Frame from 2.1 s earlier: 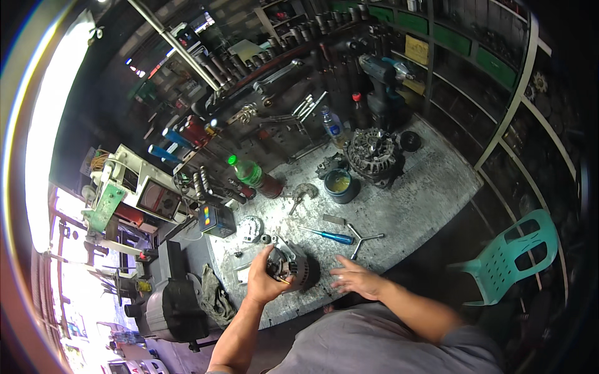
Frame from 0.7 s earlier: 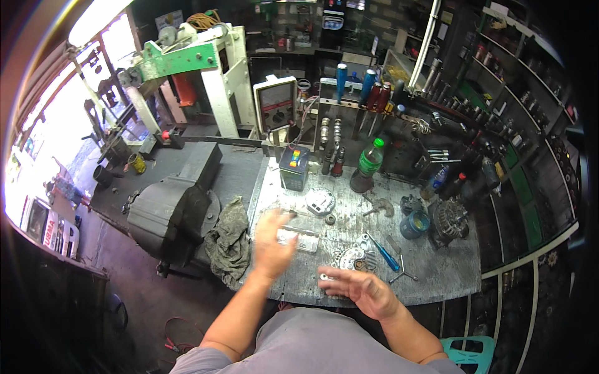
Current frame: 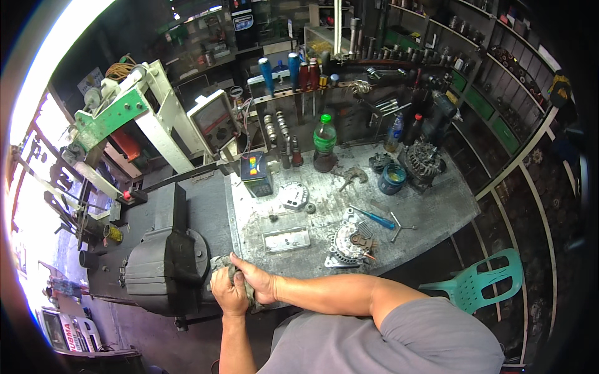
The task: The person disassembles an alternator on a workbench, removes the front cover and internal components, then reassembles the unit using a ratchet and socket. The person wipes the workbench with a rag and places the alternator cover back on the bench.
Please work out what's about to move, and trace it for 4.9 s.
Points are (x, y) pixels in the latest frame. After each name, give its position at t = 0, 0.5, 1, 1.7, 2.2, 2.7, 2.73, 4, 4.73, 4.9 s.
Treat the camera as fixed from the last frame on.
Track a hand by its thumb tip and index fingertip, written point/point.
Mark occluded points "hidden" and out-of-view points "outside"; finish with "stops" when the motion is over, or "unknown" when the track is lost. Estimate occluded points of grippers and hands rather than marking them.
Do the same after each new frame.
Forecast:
silver alternator with copper terminal stud: (351, 243) (351, 243) (351, 243) (351, 243) (351, 243) (351, 243) (351, 243) (357, 241) (384, 235) (384, 235)
round silver alternator cover: (294, 196) (294, 196) (294, 196) (294, 196) (294, 196) (294, 195) (294, 194) (421, 214) (379, 240) (368, 239)
dirty gray-green rag: (234, 279) (221, 272) (223, 261) (226, 269) stops
left hand: (242, 271)/(235, 269) (204, 246)/(205, 253) (243, 268)/(222, 255) (286, 229)/(280, 214) (275, 218)/(264, 206) (296, 211)/(279, 181) (295, 210)/(278, 181) (350, 265)/(326, 239) (371, 273)/(365, 231) (365, 268)/(350, 220)
right hand: (231, 255)/(218, 274) (241, 295)/(231, 286) (336, 291)/(340, 292) (374, 286)/(375, 281) (402, 272)/(402, 264) (404, 275)/(403, 266) (405, 276)/(403, 268) (427, 220)/(424, 209) (388, 240)/(370, 222) (370, 229)/(358, 208)

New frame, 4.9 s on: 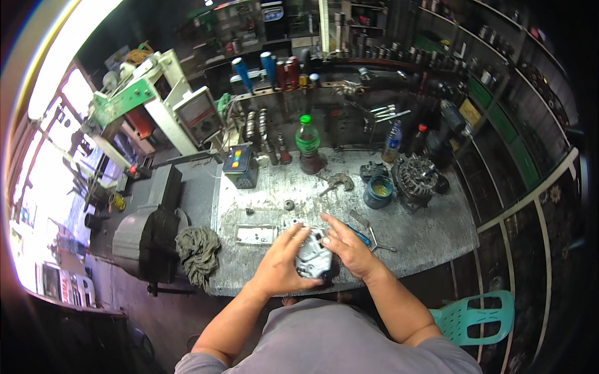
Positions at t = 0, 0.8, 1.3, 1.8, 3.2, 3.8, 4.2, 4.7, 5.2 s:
silver alternator with copper terminal stud: (316, 262) (331, 252) (325, 250) (321, 252) (308, 246) stops
dirty gray-green rag: (197, 252) (197, 252) (197, 252) (197, 252) (197, 252) (197, 252) (197, 252) (198, 249) (231, 269)
small black insulator bushing: (250, 210) (250, 210) (250, 210) (250, 210) (250, 210) (256, 206) (302, 253) (290, 260) (276, 256)
left hand: (315, 281)/(306, 228) (321, 272)/(299, 227) (314, 273)/(301, 227) (321, 271)/(298, 230) (241, 230)/(241, 227) (260, 209)/(258, 203) (292, 256)/(302, 243) (211, 259)/(203, 255) (238, 276)/(238, 266)
right hand: (325, 242)/(322, 218) (347, 260)/(347, 243) (342, 264)/(342, 248) (337, 267)/(337, 251) (361, 241)/(357, 250) (368, 259)/(369, 257) (308, 266)/(308, 242) (292, 267)/(286, 249) (243, 276)/(242, 269)

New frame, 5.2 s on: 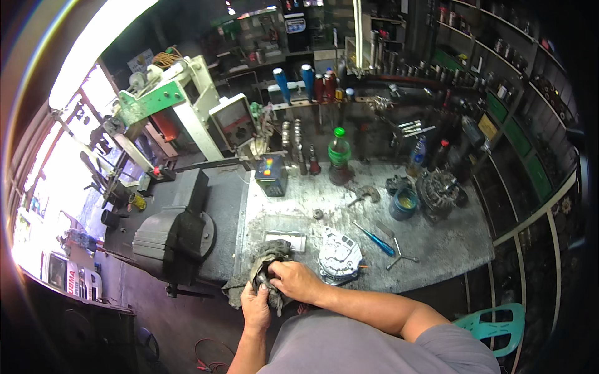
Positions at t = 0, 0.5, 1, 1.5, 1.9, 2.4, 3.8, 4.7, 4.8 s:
dirty gray-green rag: (262, 273) (263, 284) (248, 290) (264, 277) (263, 278) (264, 279) (229, 295) (239, 277) (243, 279)
small black insulator bushing: (308, 262) (294, 258) (281, 255) (254, 271) (263, 271) hidden (233, 246) hidden hidden
left hand: (266, 281)/(266, 271) (259, 275)/(267, 270) (271, 267)/(279, 261) (249, 270)/(260, 257) (253, 273)/(258, 258) (249, 273)/(264, 260) (210, 311)/(216, 292) (257, 264)/(261, 258) (265, 261)/(269, 255)
right hand: (271, 281)/(271, 274) (278, 279)/(277, 273) (278, 266)/(271, 258) (299, 255)/(283, 249) (276, 273)/(280, 236) (270, 260)/(268, 247) (234, 251)/(235, 241) (262, 267)/(255, 259) (271, 266)/(266, 256)

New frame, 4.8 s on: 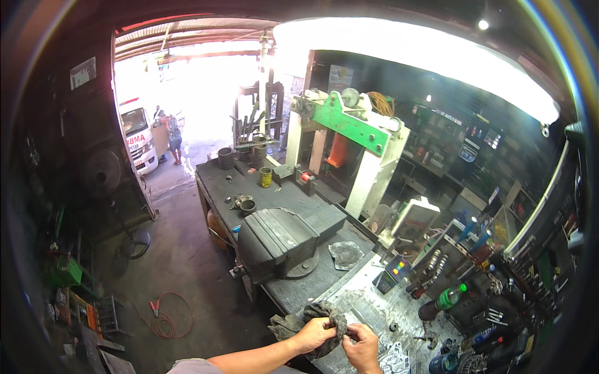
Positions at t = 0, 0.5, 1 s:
dirty gray-green rag: (315, 327) (331, 341) (348, 349)
left hand: (339, 328)/(344, 327) (373, 354)/(378, 352) (371, 340)/(377, 338)
right hand: (342, 337)/(347, 328) (377, 364)/(386, 352) (376, 366)/(385, 355)

